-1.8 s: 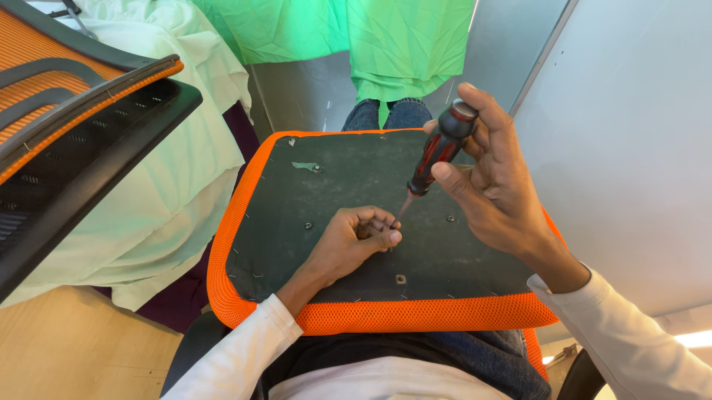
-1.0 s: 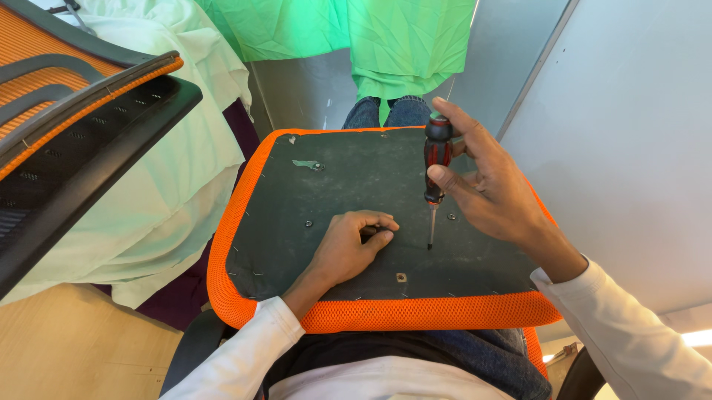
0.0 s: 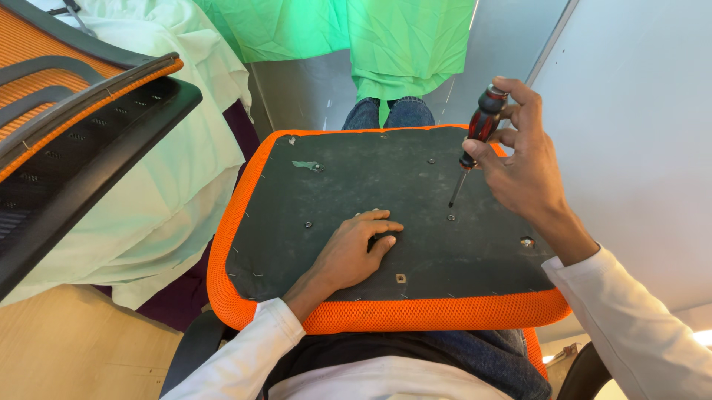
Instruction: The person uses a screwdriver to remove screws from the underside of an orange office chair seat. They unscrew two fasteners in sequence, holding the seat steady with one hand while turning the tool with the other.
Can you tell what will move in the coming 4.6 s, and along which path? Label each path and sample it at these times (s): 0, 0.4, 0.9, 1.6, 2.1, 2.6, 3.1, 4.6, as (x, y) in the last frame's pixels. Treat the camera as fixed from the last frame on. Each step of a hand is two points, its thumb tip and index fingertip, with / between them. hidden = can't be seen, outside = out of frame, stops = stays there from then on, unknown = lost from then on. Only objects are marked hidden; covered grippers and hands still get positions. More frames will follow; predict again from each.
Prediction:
red and black screwdriver: (475, 146) (474, 151) (469, 154) (471, 152) (470, 152) (465, 156) (465, 153) (470, 157)
right hand: (468, 143)/(504, 82) (467, 147)/(496, 88) (463, 152)/(491, 91) (466, 147)/(496, 87) (462, 149)/(493, 87) (450, 155)/(482, 87) (459, 153)/(480, 86) (456, 149)/(490, 92)

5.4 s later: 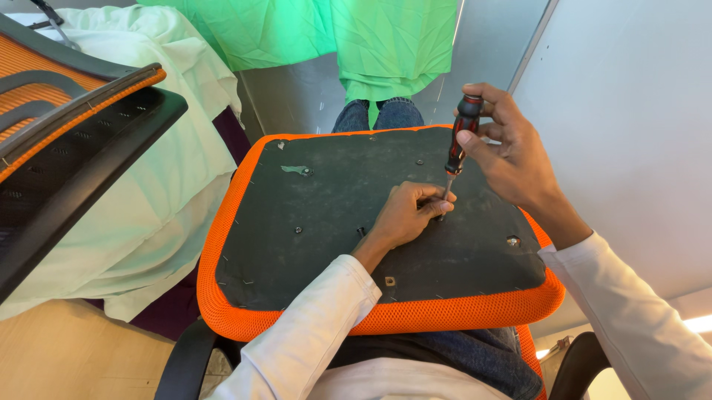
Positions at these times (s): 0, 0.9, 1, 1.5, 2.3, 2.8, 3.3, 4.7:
right hand: (458, 134)/(467, 91) (454, 141)/(467, 91) (456, 142)/(466, 92) (454, 136)/(477, 93) (449, 141)/(474, 90) (444, 143)/(464, 89) (452, 137)/(471, 91) (467, 130)/(471, 88)

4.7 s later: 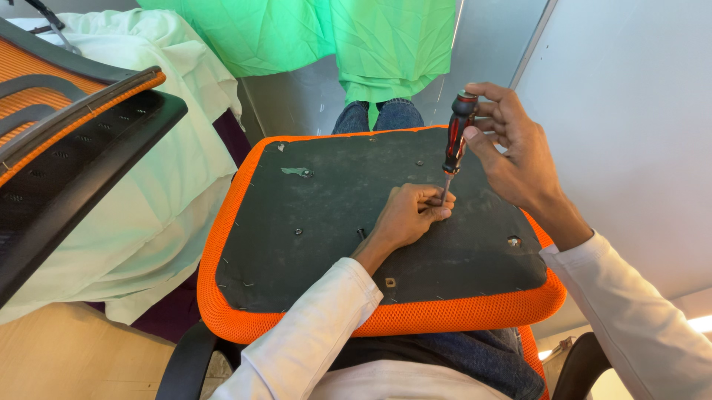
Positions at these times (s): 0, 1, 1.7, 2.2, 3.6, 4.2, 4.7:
left hand: (452, 211)/(454, 197) (453, 213)/(448, 201) (455, 209)/(447, 203) (455, 207)/(452, 201) (453, 218)/(446, 203) (451, 220)/(449, 208) (454, 222)/(451, 212)

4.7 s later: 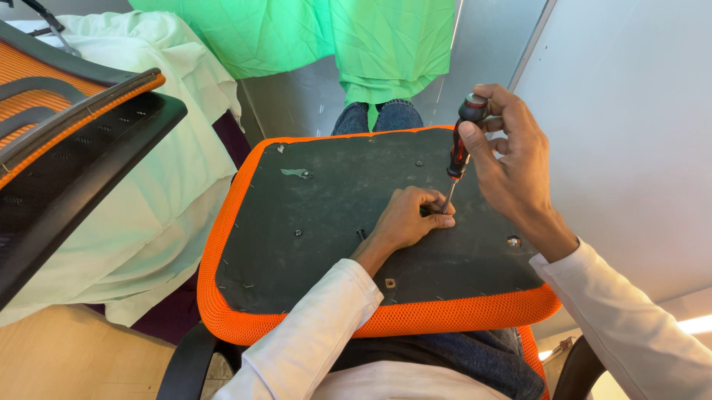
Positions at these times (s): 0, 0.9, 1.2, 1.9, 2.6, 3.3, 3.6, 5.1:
right hand: (464, 127)/(479, 92) (466, 127)/(481, 101) (455, 139)/(478, 109) (474, 129)/(481, 102) (460, 138)/(491, 110) (473, 125)/(480, 100) (464, 128)/(489, 109) (468, 127)/(480, 102)

